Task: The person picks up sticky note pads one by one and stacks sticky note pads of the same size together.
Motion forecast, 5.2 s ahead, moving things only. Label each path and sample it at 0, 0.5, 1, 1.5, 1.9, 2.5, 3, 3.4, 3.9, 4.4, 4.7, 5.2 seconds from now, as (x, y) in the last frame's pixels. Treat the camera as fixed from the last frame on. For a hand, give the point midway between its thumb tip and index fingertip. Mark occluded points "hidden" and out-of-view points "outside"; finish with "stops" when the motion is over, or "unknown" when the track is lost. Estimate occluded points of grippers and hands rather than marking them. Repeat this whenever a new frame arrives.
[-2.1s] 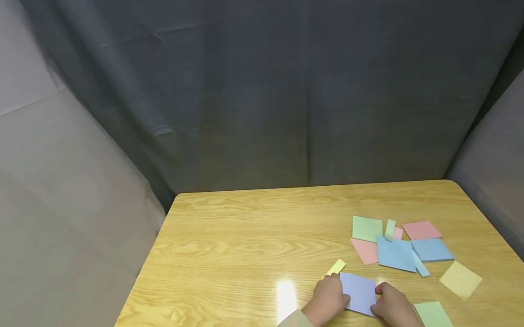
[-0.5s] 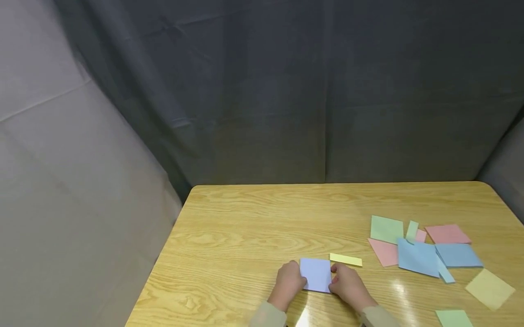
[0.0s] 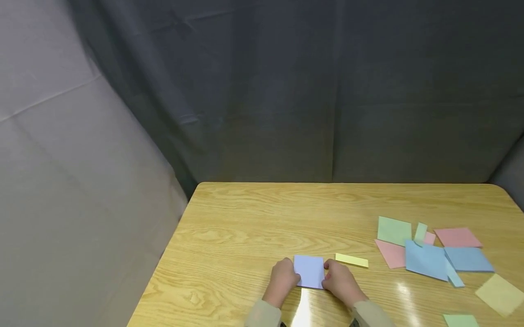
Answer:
narrow yellow sticky note pad: (352, 261) (352, 261) (352, 261) (351, 258) (352, 258) (355, 259) (360, 264) (369, 267) (368, 269) (367, 270) (370, 274) (361, 272)
right hand: (331, 273) (323, 270) (338, 263) (361, 254) (363, 257) (365, 260) (369, 266) (377, 270) (376, 273) (376, 275) (377, 274) (370, 273)

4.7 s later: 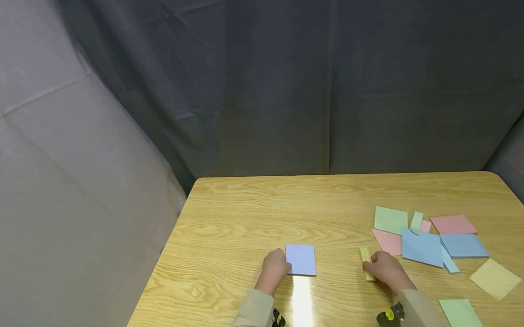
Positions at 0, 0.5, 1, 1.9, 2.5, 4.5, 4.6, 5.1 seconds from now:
blue square sticky note pad: (422, 247) (422, 247) (422, 247) (422, 247) (422, 247) (429, 248) (429, 248) (434, 248)
right hand: (374, 263) (367, 262) (366, 260) (376, 256) (416, 246) (450, 254) (451, 254) (455, 255)

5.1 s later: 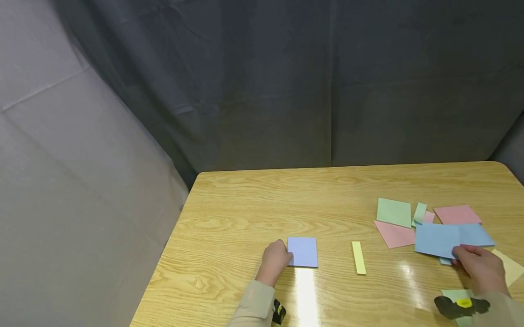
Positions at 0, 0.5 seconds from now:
blue square sticky note pad: (437, 240) (421, 236)
right hand: (458, 246) (442, 242)

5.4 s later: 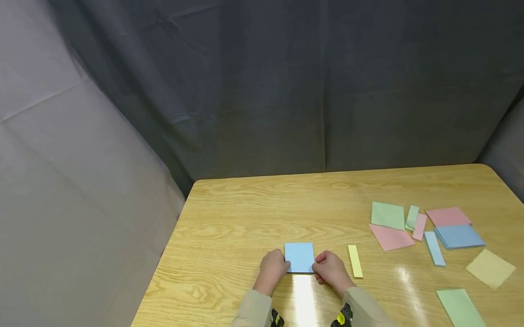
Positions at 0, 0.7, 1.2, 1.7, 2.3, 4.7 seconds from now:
pink square sticky note pad: (391, 237) (391, 237) (391, 237) (391, 237) (391, 237) (392, 256)
right hand: (322, 262) (331, 254) (351, 249) (378, 243) (403, 238) (402, 256)

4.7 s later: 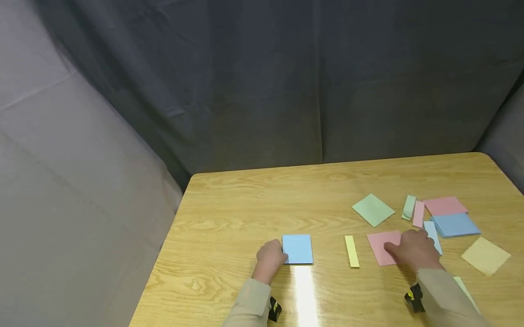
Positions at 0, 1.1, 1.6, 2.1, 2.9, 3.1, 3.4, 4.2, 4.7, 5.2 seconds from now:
pink square sticky note pad: (387, 247) hidden hidden (380, 239) (353, 234) (348, 234) (342, 234) (322, 236) (313, 240) (302, 246)

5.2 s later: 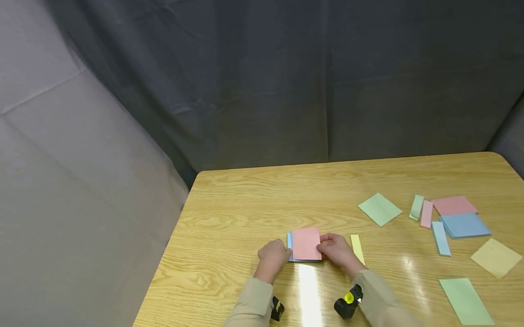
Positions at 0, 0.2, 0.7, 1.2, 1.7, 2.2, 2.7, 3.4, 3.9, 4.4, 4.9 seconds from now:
right hand: (325, 243) (323, 244) (323, 244) (321, 246) (319, 243) (312, 242) (310, 242) (346, 224) (372, 219) (381, 217) (384, 230)

